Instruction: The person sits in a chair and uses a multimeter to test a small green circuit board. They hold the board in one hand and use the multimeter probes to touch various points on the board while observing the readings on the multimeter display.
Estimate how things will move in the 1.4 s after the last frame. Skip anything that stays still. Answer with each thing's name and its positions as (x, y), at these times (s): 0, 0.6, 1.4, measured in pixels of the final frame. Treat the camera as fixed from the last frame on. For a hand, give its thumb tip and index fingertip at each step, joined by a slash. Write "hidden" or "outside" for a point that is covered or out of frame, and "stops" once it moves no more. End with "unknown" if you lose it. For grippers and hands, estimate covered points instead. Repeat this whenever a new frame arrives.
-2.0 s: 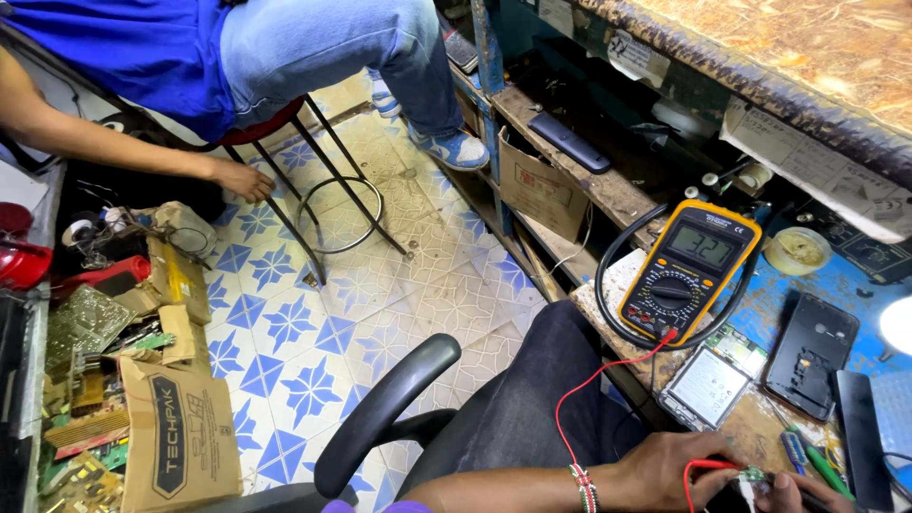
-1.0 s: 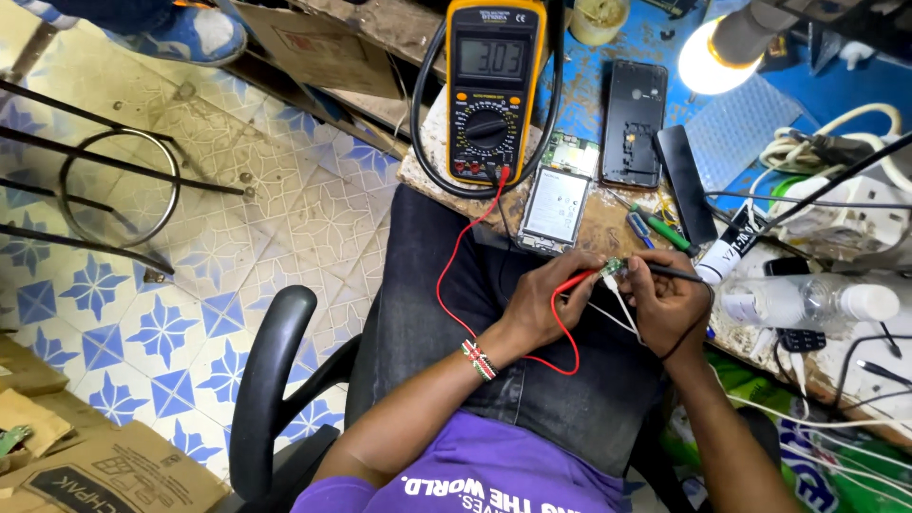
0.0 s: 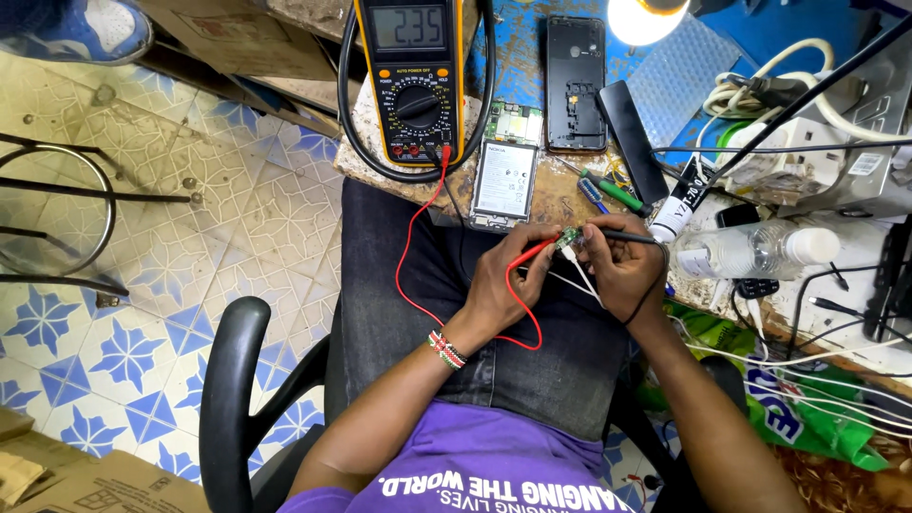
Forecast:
small green circuit board: (569, 237) (568, 231) (580, 209)
red multimeter probe: (533, 252) (533, 245) (520, 239)
black multimeter probe: (627, 237) (623, 227) (622, 217)
white USB cable: (571, 255) (570, 249) (586, 227)
left hand: (550, 245)/(555, 230) (552, 238)/(555, 223) (532, 238)/(549, 226)
right hand: (589, 226)/(590, 219) (590, 218)/(592, 209) (599, 201)/(601, 185)

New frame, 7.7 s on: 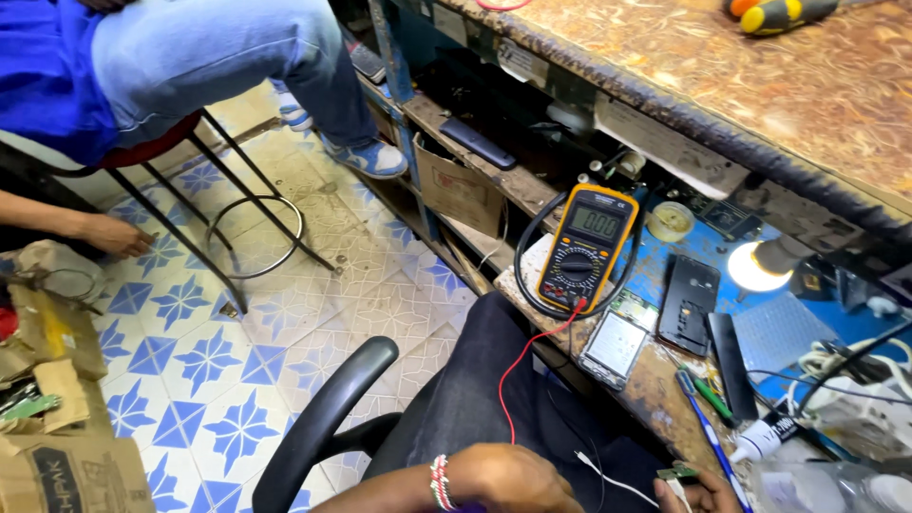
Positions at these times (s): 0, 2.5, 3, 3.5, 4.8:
small green circuit board: hidden hidden (684, 440) (681, 453) (662, 457)
white USB cable: (587, 460) (587, 460) (587, 460) (655, 484) (670, 479)
left hand: outside (626, 292)/(680, 265) (675, 400)/(685, 405) outside (649, 476)/(682, 437)

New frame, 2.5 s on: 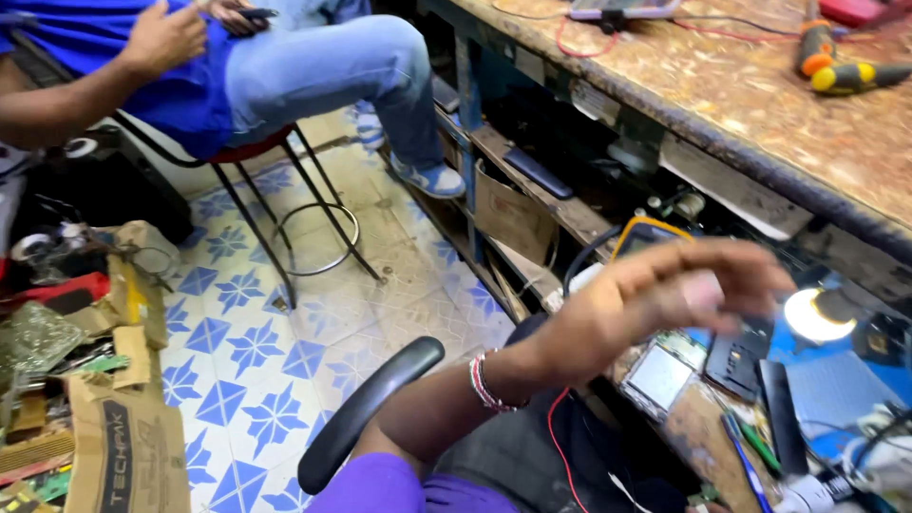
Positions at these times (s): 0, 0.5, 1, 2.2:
small green circuit board: hidden (716, 499) (712, 510) (692, 505)
white USB cable: (618, 483) (618, 483) outside outside
left hand: (675, 306)/(731, 290) (712, 440)/(723, 448) outside outside/(716, 487)

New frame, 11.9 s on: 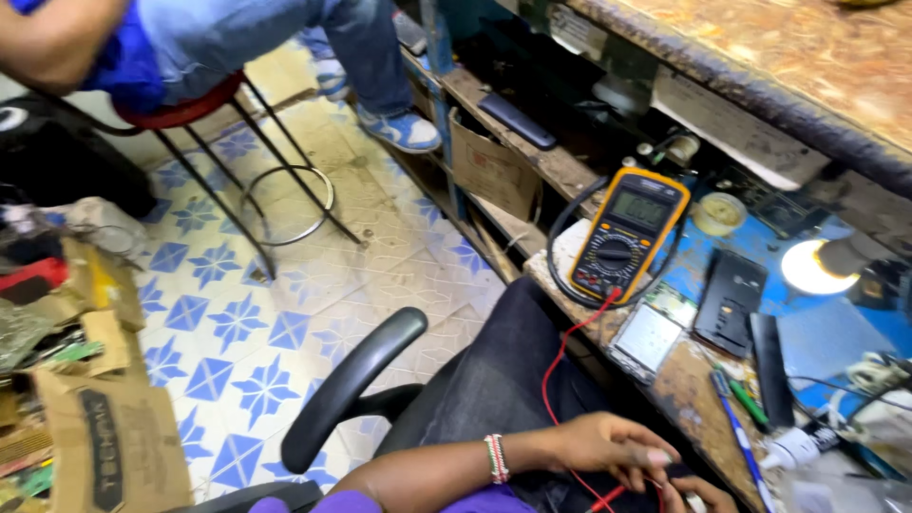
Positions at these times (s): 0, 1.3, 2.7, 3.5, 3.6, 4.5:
small green circuit board: hidden (827, 509) outside (689, 487) (686, 482) (700, 488)
left hand: (661, 459)/(675, 459) outside/(865, 487) outside (692, 488)/(697, 487) (691, 490)/(698, 484) (703, 498)/(706, 489)
right hand: (667, 483)/(671, 486) outside/(597, 495) unknown

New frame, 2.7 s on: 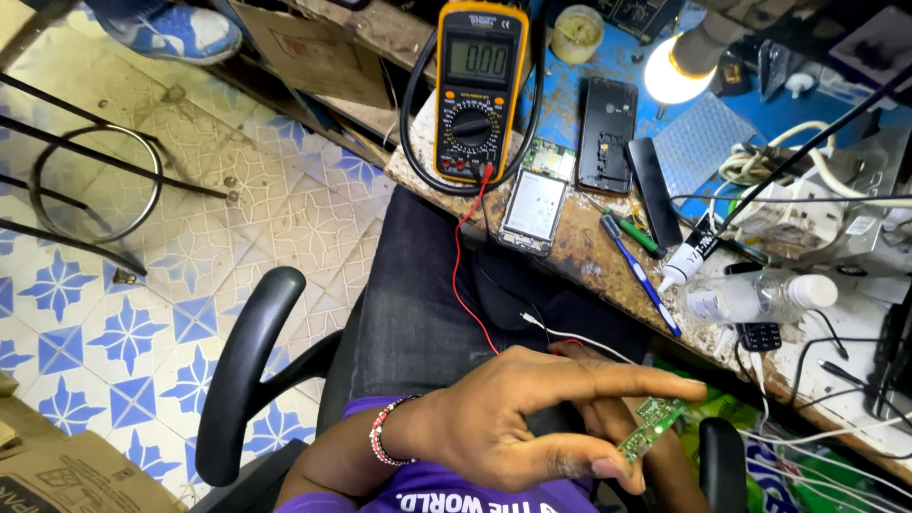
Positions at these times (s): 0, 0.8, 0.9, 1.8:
small green circuit board: (650, 426) (576, 347) (573, 344) (583, 346)
left hand: (622, 468)/(692, 387) (578, 348)/(587, 340) (577, 351)/(586, 337) (583, 360)/(591, 342)

